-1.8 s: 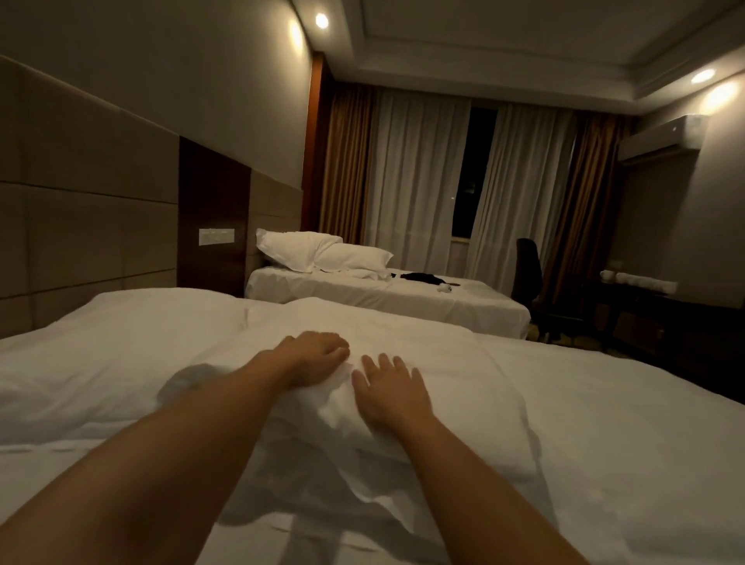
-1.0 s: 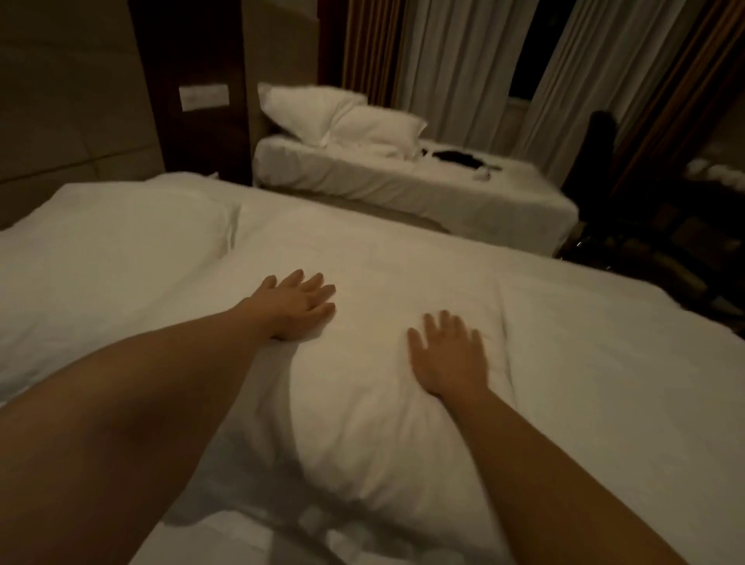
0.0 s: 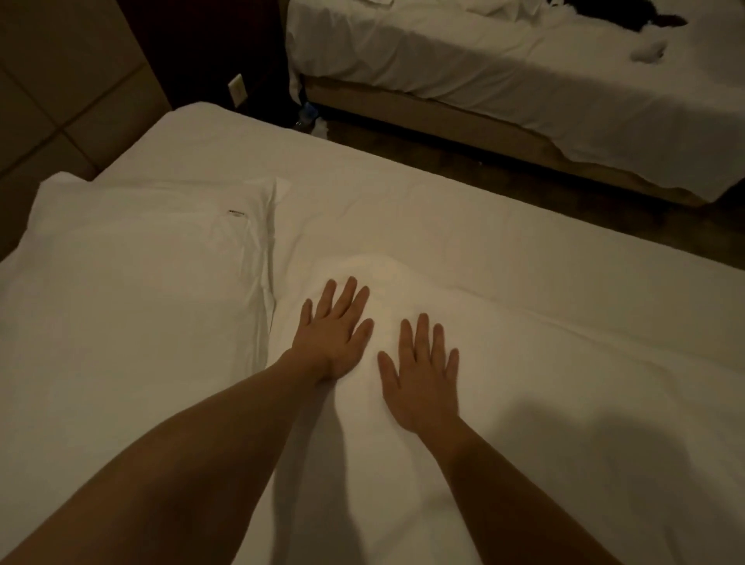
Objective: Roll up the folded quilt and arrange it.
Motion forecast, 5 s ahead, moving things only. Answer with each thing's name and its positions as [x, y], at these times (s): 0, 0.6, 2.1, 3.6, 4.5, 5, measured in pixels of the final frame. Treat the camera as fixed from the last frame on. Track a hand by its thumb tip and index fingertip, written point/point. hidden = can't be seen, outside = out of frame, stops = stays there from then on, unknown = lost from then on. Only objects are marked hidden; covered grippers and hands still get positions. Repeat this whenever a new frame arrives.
white quilt: [524, 454] [428, 393] [424, 373] [524, 431] [530, 442] [506, 431]
left hand: [368, 318]/[364, 285] [328, 247]/[335, 255] [349, 229]/[357, 244] [444, 239]/[415, 254] [436, 249]/[402, 263] [422, 226]/[388, 245]
right hand: [387, 349]/[412, 318] [357, 258]/[388, 260] [341, 211]/[354, 242] [515, 286]/[526, 307] [538, 286]/[551, 303] [574, 294]/[588, 325]

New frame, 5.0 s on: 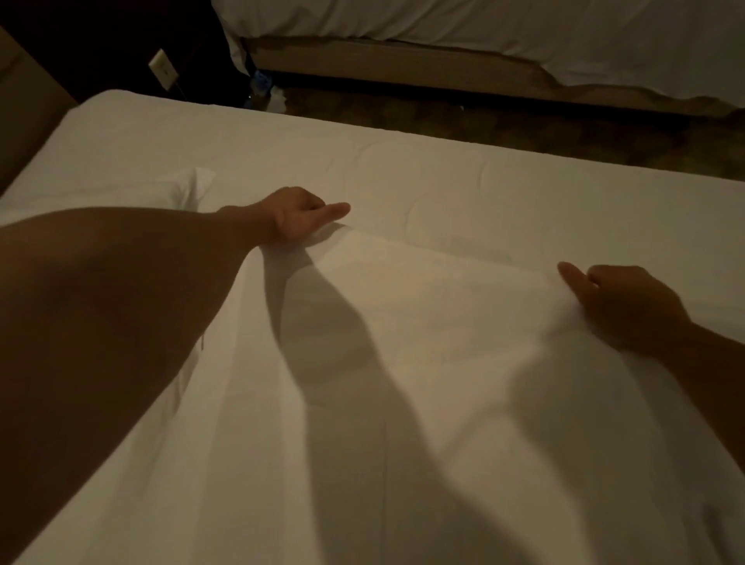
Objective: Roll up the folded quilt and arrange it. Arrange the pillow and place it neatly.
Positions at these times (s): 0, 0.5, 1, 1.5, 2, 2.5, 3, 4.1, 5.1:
white quilt: [501, 431] [510, 432] [543, 450] [645, 551] stops
left hand: [351, 207]/[321, 235] [357, 216]/[314, 237] [385, 216]/[340, 217] [337, 428]/[321, 363] outside unknown
right hand: [561, 266]/[586, 302] [557, 263]/[582, 282] [568, 248]/[595, 267] [572, 476]/[588, 427] outside unknown

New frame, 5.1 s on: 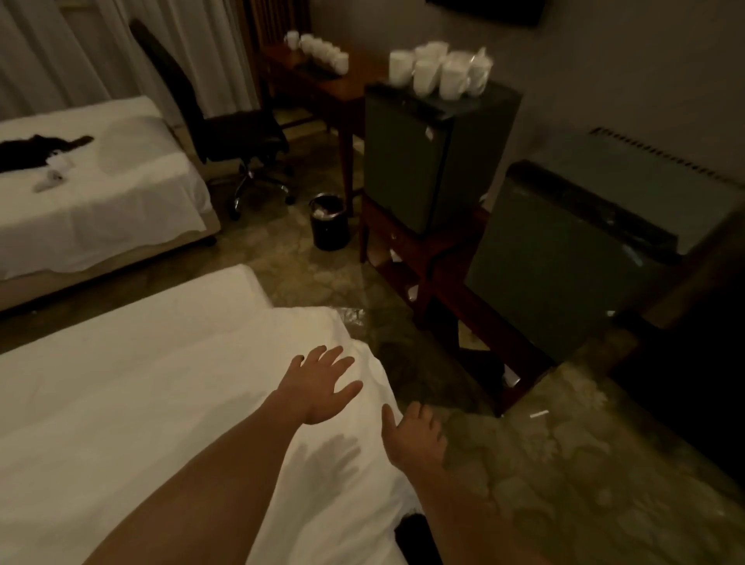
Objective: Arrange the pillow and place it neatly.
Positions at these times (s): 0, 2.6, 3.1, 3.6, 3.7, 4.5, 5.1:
white quilt: [134, 472] hidden [254, 497] [177, 555] [170, 558] outside outside

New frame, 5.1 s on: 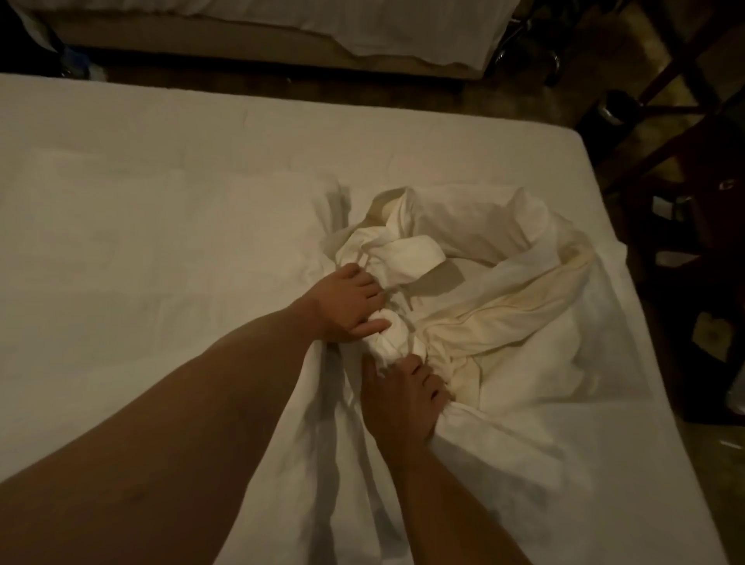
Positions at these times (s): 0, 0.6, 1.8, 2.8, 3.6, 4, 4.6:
white quilt: [279, 373] [302, 398] [336, 421] [326, 369] [361, 325] [273, 323] [302, 304]
left hand: [385, 320]/[371, 300] [449, 370]/[420, 334] [346, 392]/[345, 431] [340, 372]/[312, 385] [404, 196]/[389, 237] [280, 244]/[281, 281] [297, 252]/[293, 287]
right hand: [369, 357]/[400, 386] [478, 406]/[498, 359] [389, 342]/[414, 322] [393, 324]/[392, 290] [415, 156]/[424, 161] [276, 207]/[293, 207] [373, 201]/[370, 172]

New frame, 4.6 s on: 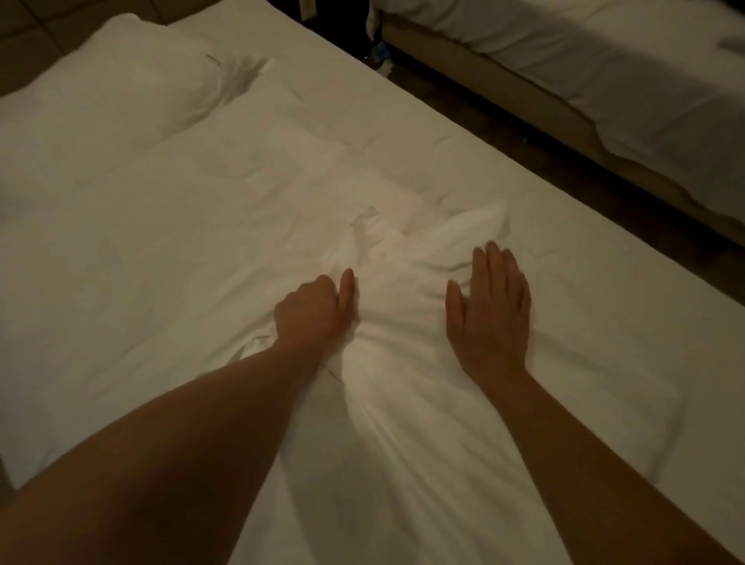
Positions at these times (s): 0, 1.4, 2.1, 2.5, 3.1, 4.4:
white quilt: [314, 320] [294, 416] [197, 509] [210, 462] [235, 467] outside
left hand: [350, 273]/[329, 300] [314, 472]/[278, 435] [239, 550]/[215, 494] [231, 537]/[201, 487] outside outside
right hand: [457, 282]/[481, 253] outside outside outside outside outside

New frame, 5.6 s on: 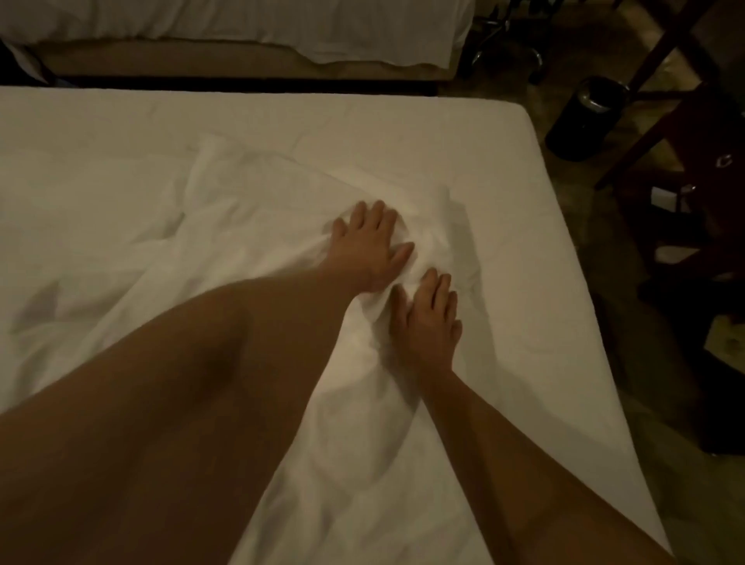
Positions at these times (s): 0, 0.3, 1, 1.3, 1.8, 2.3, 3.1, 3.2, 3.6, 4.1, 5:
white quilt: [209, 297] [250, 291] [291, 275] [276, 288] [241, 332] [286, 360] [304, 366] [308, 374] [304, 373] [244, 364] [211, 307]
left hand: [408, 244]/[388, 208] [450, 204]/[422, 179] [433, 164]/[410, 147] [456, 221]/[451, 197] [463, 323]/[461, 300] [486, 333]/[451, 318] [515, 424]/[467, 396] [523, 414]/[474, 386] [516, 361]/[479, 345] [346, 245]/[336, 210] [270, 229]/[258, 199]
right hand: [399, 289]/[434, 272] [409, 239]/[438, 232] [439, 224]/[452, 249] [440, 269]/[442, 298] [461, 385]/[455, 403] [505, 437]/[467, 461] [503, 475]/[479, 478] [507, 473]/[472, 488] [491, 484]/[478, 513] [368, 373]/[383, 331] [305, 265]/[320, 234]

